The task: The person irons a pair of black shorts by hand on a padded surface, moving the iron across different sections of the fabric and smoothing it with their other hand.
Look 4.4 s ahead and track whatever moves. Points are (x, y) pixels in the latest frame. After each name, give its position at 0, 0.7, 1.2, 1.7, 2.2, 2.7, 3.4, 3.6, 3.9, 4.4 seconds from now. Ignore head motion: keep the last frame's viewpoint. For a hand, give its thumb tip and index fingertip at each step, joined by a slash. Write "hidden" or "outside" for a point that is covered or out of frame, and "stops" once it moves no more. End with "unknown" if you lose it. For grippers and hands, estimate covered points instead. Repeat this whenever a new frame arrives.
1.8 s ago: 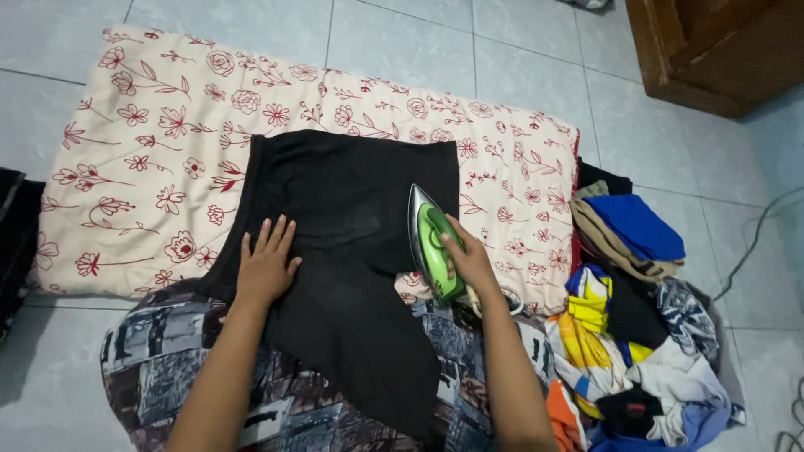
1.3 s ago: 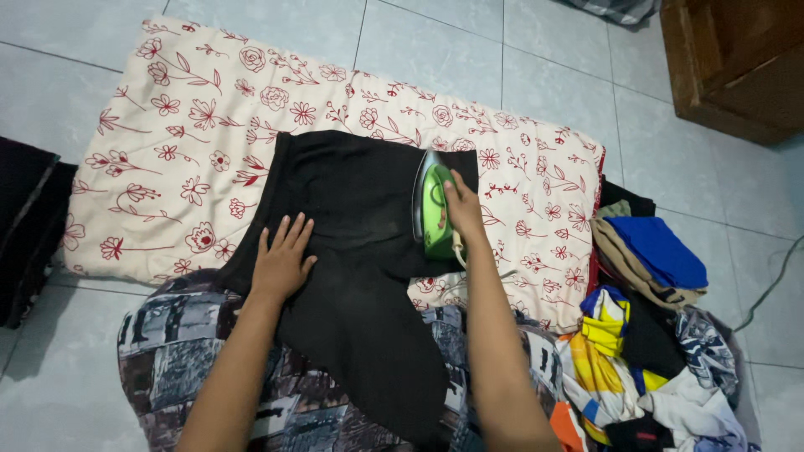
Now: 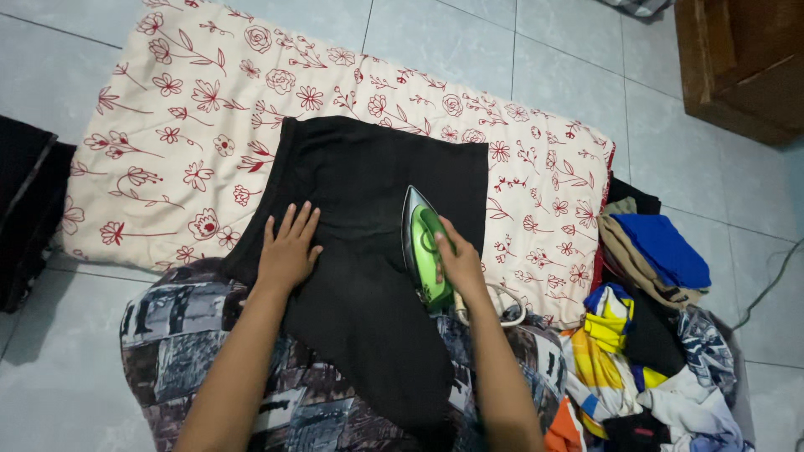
green clothes iron: (426, 247) (427, 222) (423, 221) (426, 219) (424, 226) (425, 209) (423, 192) (426, 181) (427, 245) (426, 202)
right hand: (437, 237)/(440, 221) (432, 201)/(435, 188) (431, 209)/(434, 193) (435, 199)/(437, 187) (434, 215)/(436, 199) (428, 186)/(433, 174) (435, 173)/(438, 161) (436, 160)/(440, 148) (437, 232)/(439, 216) (439, 185)/(441, 173)

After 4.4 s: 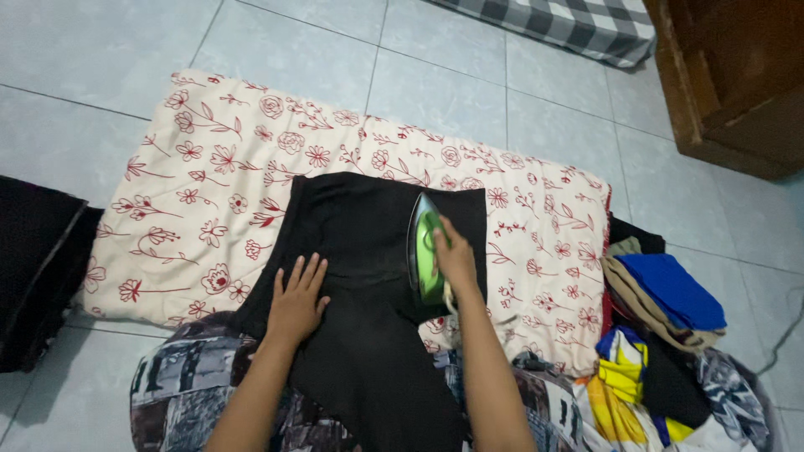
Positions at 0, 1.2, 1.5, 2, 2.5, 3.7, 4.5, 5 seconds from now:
green clothes iron: (427, 249) (428, 230) (431, 285) (432, 268) (434, 263) (466, 297) (471, 258) (466, 272)
right hand: (439, 232)/(440, 220) (438, 213)/(443, 205) (438, 270)/(442, 255) (437, 254)/(440, 240) (442, 245)/(446, 234) (470, 293)/(480, 279) (478, 237)/(486, 229) (478, 260)/(485, 249)

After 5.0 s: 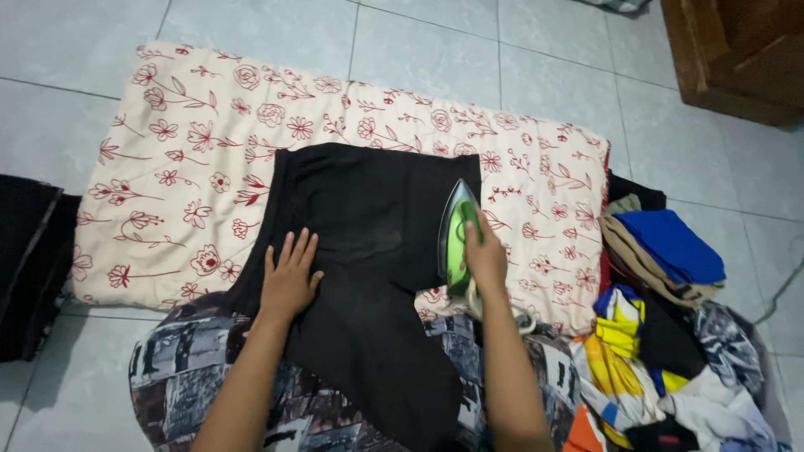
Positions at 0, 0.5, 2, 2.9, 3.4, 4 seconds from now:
green clothes iron: (460, 237) (461, 217) (429, 244) (422, 252) (421, 220) (419, 236)
right hand: (471, 225)/(479, 213) (469, 192)/(478, 185) (436, 233)/(436, 213) (430, 243)/(432, 228) (429, 198)/(433, 187) (427, 219)/(431, 204)

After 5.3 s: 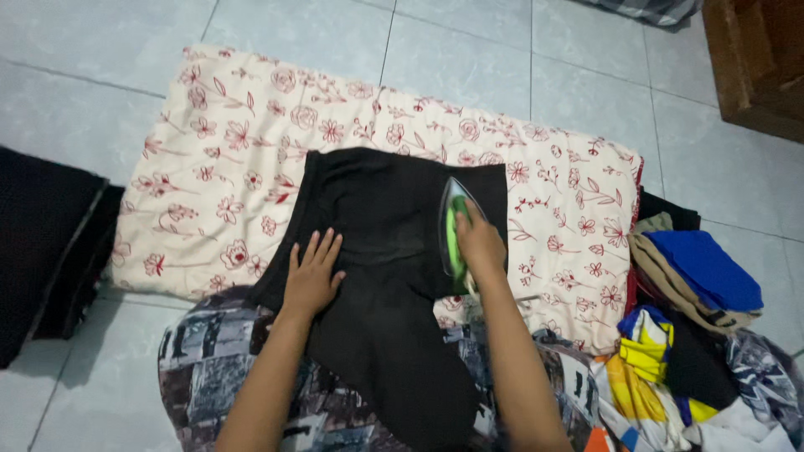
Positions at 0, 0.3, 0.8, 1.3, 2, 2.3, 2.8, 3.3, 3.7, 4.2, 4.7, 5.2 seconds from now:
green clothes iron: (459, 234) (474, 257) (484, 227) (480, 238) (480, 271) (479, 228) (472, 262) (441, 213) (439, 245) (414, 231) (413, 242) (410, 215)
right hand: (460, 215)/(467, 202) (477, 246)/(483, 233) (496, 205)/(505, 197) (489, 226)/(497, 215) (491, 267)/(502, 255) (489, 208)/(496, 197) (482, 251)/(487, 236) (446, 191)/(452, 179) (449, 231)/(451, 216) (422, 218)/(426, 204) (425, 225)/(428, 211) (421, 194)/(425, 185)

